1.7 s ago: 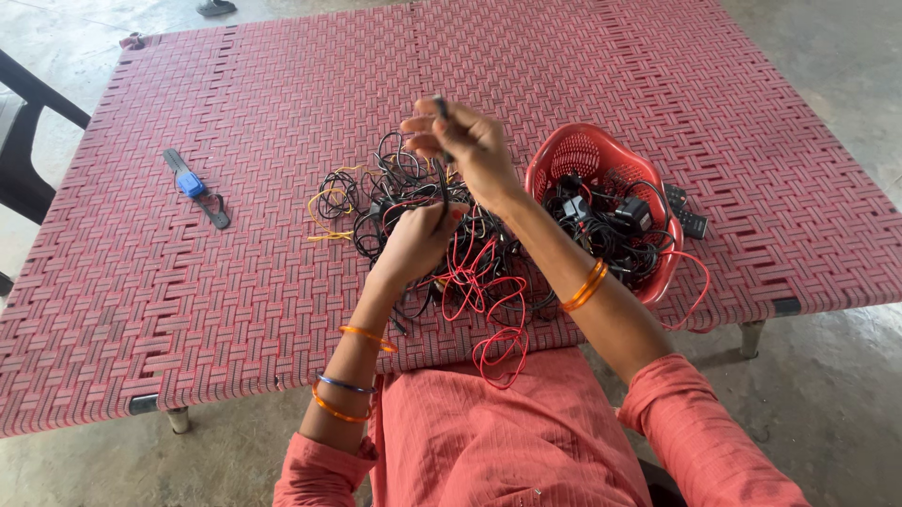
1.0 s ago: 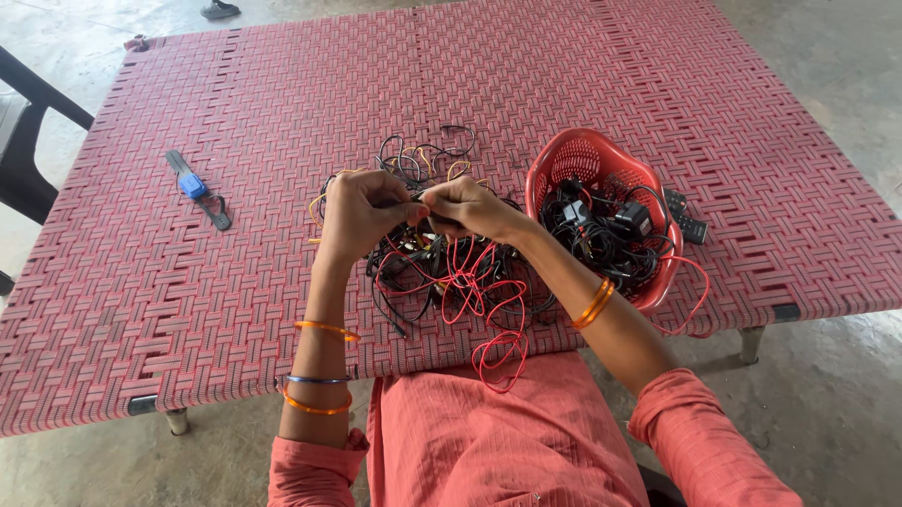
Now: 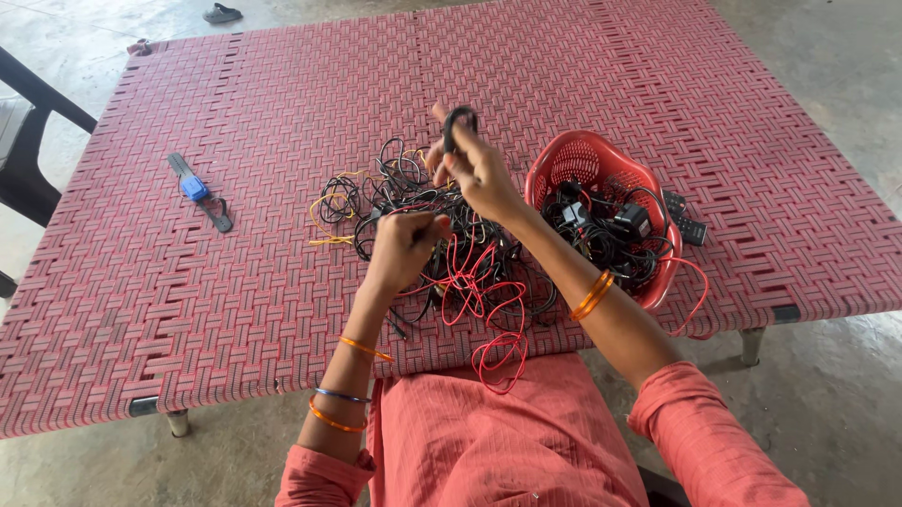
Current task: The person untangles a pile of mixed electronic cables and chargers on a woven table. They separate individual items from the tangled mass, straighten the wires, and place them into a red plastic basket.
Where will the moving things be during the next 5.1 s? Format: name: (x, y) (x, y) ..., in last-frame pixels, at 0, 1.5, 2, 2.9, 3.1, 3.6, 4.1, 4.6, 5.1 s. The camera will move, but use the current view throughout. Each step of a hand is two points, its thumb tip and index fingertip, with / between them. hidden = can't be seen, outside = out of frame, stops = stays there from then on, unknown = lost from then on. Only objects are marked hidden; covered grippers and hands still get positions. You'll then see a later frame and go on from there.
black AV cable with coloured plugs: (457, 132) (458, 133) (424, 161) (434, 179) (447, 159) (440, 150) (439, 235) (432, 215) (431, 216)
left hand: (444, 219)/(446, 229) (436, 217)/(439, 230) (436, 201)/(418, 200) (403, 183)/(416, 211) (429, 197)/(442, 213) (449, 227)/(442, 235) (422, 218)/(415, 213) (406, 203)/(413, 196) (416, 207)/(433, 195)
right hand: (446, 156)/(438, 105) (465, 126)/(447, 134) (424, 172)/(418, 181) (462, 166)/(446, 187) (465, 145)/(447, 158) (430, 167)/(427, 169) (429, 216)/(434, 243) (457, 197)/(445, 226) (455, 199)/(446, 223)

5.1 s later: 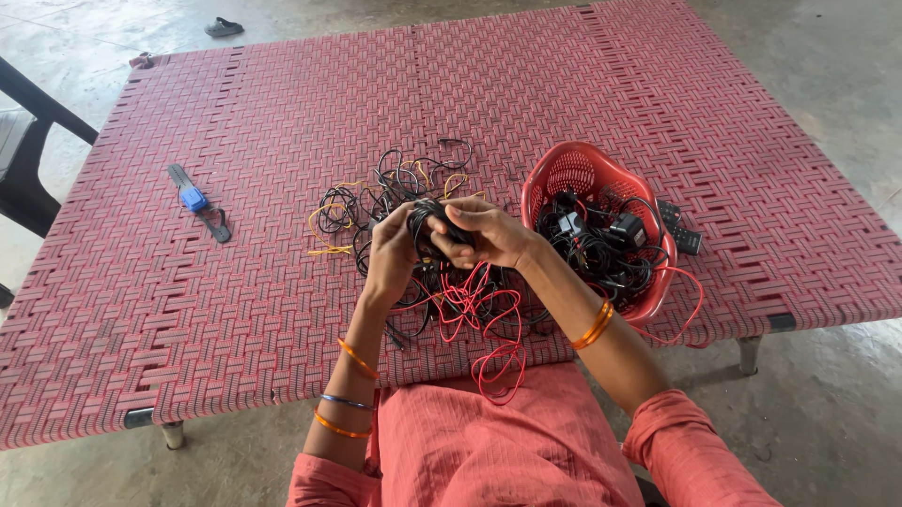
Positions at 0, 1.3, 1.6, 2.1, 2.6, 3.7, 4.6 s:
black AV cable with coloured plugs: (428, 225) (420, 197) (421, 196) (444, 192) (536, 199) (565, 204) hidden
left hand: (414, 217)/(431, 204) (410, 195)/(415, 198) (406, 192)/(415, 195) (408, 190)/(425, 200) (504, 204)/(515, 192) (541, 201)/(526, 187) (387, 273)/(381, 270)
right hand: (452, 209)/(444, 232) (438, 216)/(414, 207) (441, 216)/(424, 209) (454, 211)/(446, 168) (549, 205)/(537, 172) (559, 188)/(561, 174) (422, 275)/(416, 258)

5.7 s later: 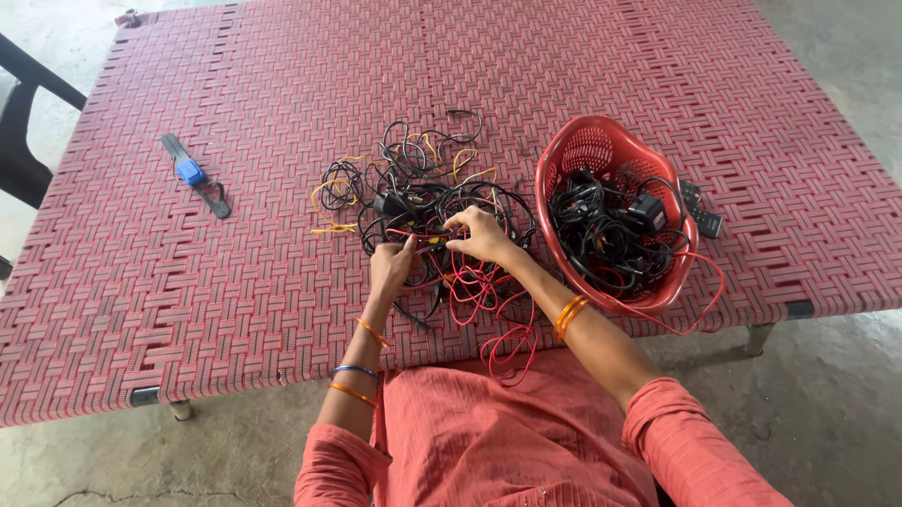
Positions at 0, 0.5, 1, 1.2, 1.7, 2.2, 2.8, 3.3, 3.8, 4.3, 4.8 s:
red cable: (483, 293) (454, 255) (434, 263) (443, 261) (434, 258) (438, 241) (445, 216) (448, 201) (434, 253) (438, 283) (446, 287)
left hand: (415, 235)/(415, 256) (346, 150)/(348, 176) (285, 115)/(297, 167) (269, 129)/(284, 180) (324, 113)/(323, 169) (305, 149)/(344, 141) (416, 227)/(397, 218) (353, 138)/(371, 156) (345, 95)/(367, 119) (406, 163)/(395, 172) (422, 184)/(454, 199)
right hand: (448, 247)/(446, 226) (470, 207)/(465, 190) (485, 212)/(474, 214) (497, 210)/(481, 213) (428, 248)/(416, 191) (439, 217)/(434, 205) (437, 184)/(433, 186) (452, 165)/(446, 165) (426, 218)/(417, 200) (432, 166)/(426, 122) (476, 118)/(465, 135)

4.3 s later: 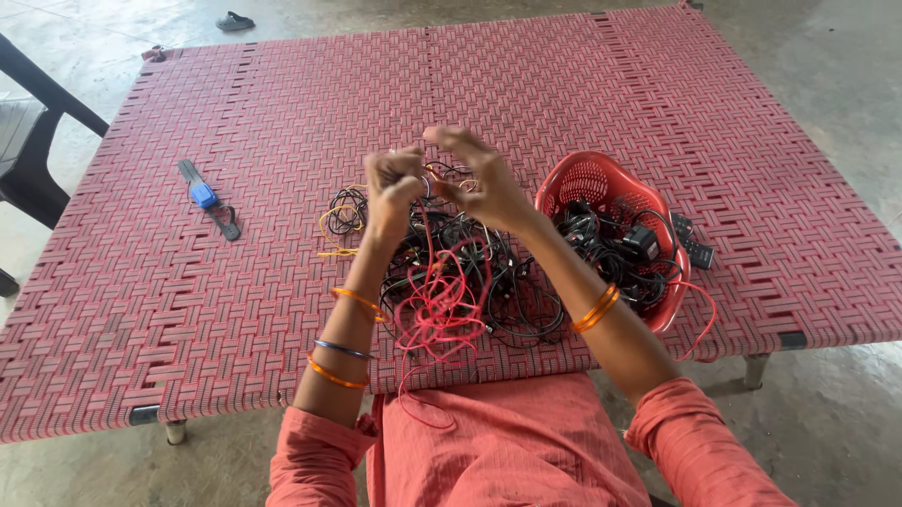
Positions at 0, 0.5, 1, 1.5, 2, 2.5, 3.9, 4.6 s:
red cable: (440, 296) (447, 301) (454, 309) (432, 320) (409, 316) (407, 312) (398, 304) (423, 279)
left hand: (411, 182)/(399, 190) (425, 201)/(456, 217) (442, 222)/(450, 215) (460, 245)/(445, 237) (411, 276)/(406, 258) (414, 206)/(422, 230) (440, 220)/(413, 230) (448, 258)/(442, 267)
right hand: (435, 184)/(430, 144) (477, 140)/(467, 156) (478, 130)/(460, 137) (451, 210)/(441, 206) (454, 254)/(473, 273) (492, 160)/(463, 178) (467, 212)/(469, 239) (502, 128)/(486, 136)

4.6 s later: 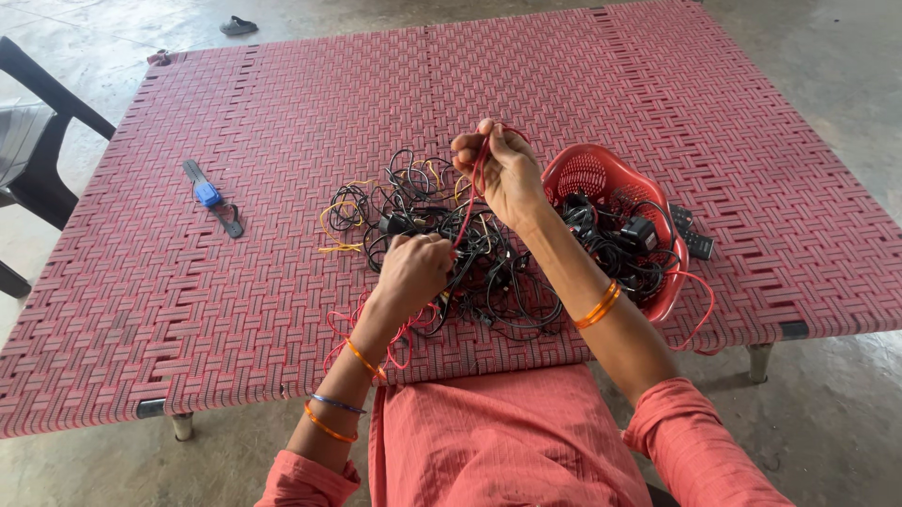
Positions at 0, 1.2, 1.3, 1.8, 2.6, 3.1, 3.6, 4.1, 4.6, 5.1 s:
red cable: (423, 275) (397, 305) (397, 304) (403, 298) (396, 292) (403, 298) (419, 290) (420, 257) (403, 277) (438, 256)
left hand: (448, 254)/(442, 263) (444, 245)/(432, 237) (438, 243)/(427, 232) (426, 229)/(432, 218) (395, 225)/(372, 249) (368, 187)/(382, 219) (454, 221)/(477, 238) (454, 235)/(444, 236) (436, 224)/(400, 227) (397, 186)/(411, 225)
right hand: (498, 125)/(482, 132) (441, 235)/(450, 249) (448, 241)/(447, 252) (447, 236)/(450, 241) (445, 243)/(450, 245) (463, 191)/(469, 208) (462, 138)/(456, 157) (420, 183)/(428, 200) (426, 224)/(422, 246) (460, 157)/(445, 176)

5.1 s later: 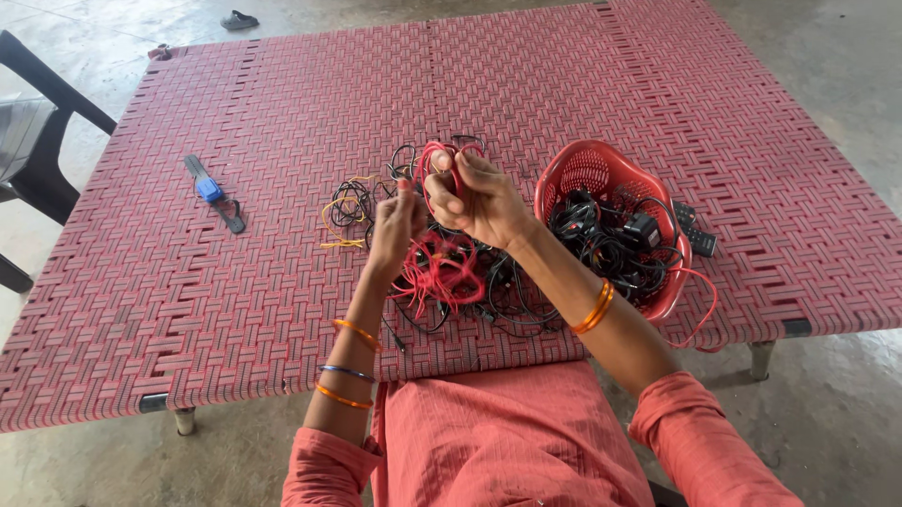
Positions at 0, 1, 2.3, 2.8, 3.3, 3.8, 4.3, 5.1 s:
red cable: (441, 253) (432, 260) (439, 233) (433, 241) (436, 203) (435, 180) (452, 238) (456, 228)
left hand: (401, 183)/(414, 223) (461, 252)/(433, 255) (415, 250)/(410, 203) (404, 231)/(408, 227) (360, 244)/(367, 245) (263, 263)/(271, 254) (436, 225)/(413, 216) (409, 246)/(417, 240)
right hand: (465, 154)/(450, 173) (430, 221)/(443, 221) (481, 184)/(489, 200) (453, 167)/(470, 194) (512, 125)/(514, 152) (628, 76)/(617, 105) (496, 117)/(490, 149) (630, 56)/(622, 87)

